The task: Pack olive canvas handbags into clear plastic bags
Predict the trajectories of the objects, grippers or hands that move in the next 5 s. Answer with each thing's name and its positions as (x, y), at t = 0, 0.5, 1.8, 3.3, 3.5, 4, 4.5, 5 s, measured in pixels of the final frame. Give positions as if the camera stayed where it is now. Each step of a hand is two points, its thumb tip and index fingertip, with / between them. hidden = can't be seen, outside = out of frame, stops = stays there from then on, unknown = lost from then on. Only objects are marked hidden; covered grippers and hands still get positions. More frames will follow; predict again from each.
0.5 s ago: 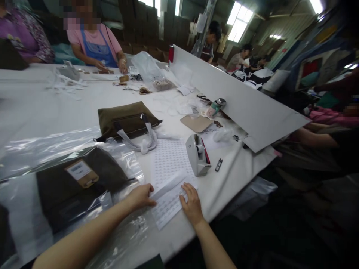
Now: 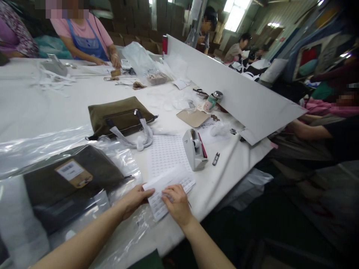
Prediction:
folded white sticker sheet: (168, 191) (169, 187) (162, 188) (163, 192) stops
left hand: (159, 190)/(161, 189) (157, 187)/(157, 184) (152, 187)/(156, 186) (156, 198)/(157, 193) (155, 197)/(157, 193) (152, 195)/(155, 195) (152, 199)/(154, 197) (154, 205)/(154, 199)
right hand: (163, 197)/(161, 193) (159, 193)/(159, 193) (157, 193)/(156, 190) (158, 198)/(159, 196) (156, 198)/(158, 197) (155, 200)/(157, 198) (156, 201)/(157, 199) (157, 203)/(153, 204)

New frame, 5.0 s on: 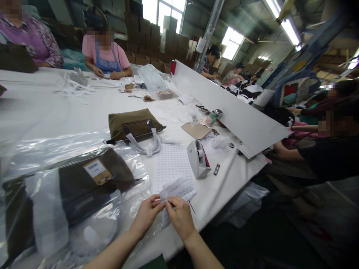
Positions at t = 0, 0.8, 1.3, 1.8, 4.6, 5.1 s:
olive handbag in clear plastic bag: (70, 196) (70, 196) (70, 196) (70, 196) hidden (87, 183)
folded white sticker sheet: (176, 194) (174, 194) (171, 201) (171, 201) hidden hidden
small white sticker: (167, 200) (167, 200) (175, 195) (144, 200) hidden hidden
left hand: (167, 204)/(165, 199) (164, 205)/(165, 196) (155, 201)/(155, 191) (144, 215)/(147, 201) unknown
right hand: (168, 203)/(164, 204) (170, 200)/(165, 208) (174, 194)/(170, 197) (150, 216)/(142, 200) outside outside

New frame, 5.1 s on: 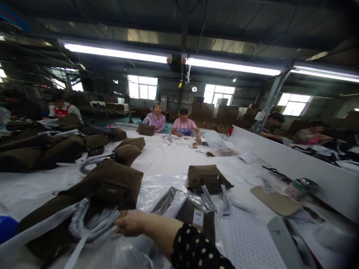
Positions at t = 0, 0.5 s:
olive handbag in clear plastic bag: (179, 217) (150, 214)
right hand: (114, 235)/(120, 232) (204, 141)/(196, 151)

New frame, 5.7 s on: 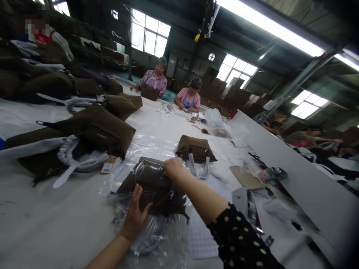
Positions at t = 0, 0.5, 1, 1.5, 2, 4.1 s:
olive handbag in clear plastic bag: (151, 191) (158, 191) (154, 196) (147, 205) (144, 207) (146, 196)
left hand: (149, 203)/(142, 190) (151, 201)/(154, 189) outside/(142, 230) (105, 247)/(111, 248) (91, 243)/(95, 251) (143, 210)/(146, 196)

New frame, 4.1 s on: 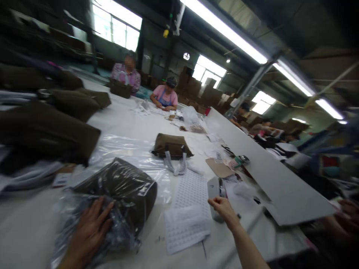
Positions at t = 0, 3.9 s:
olive canvas handbag with tag: (50, 136) (93, 203)
left hand: (109, 222)/(112, 206) (65, 89)/(72, 99)
right hand: (208, 202)/(211, 208) (171, 208)/(169, 207)

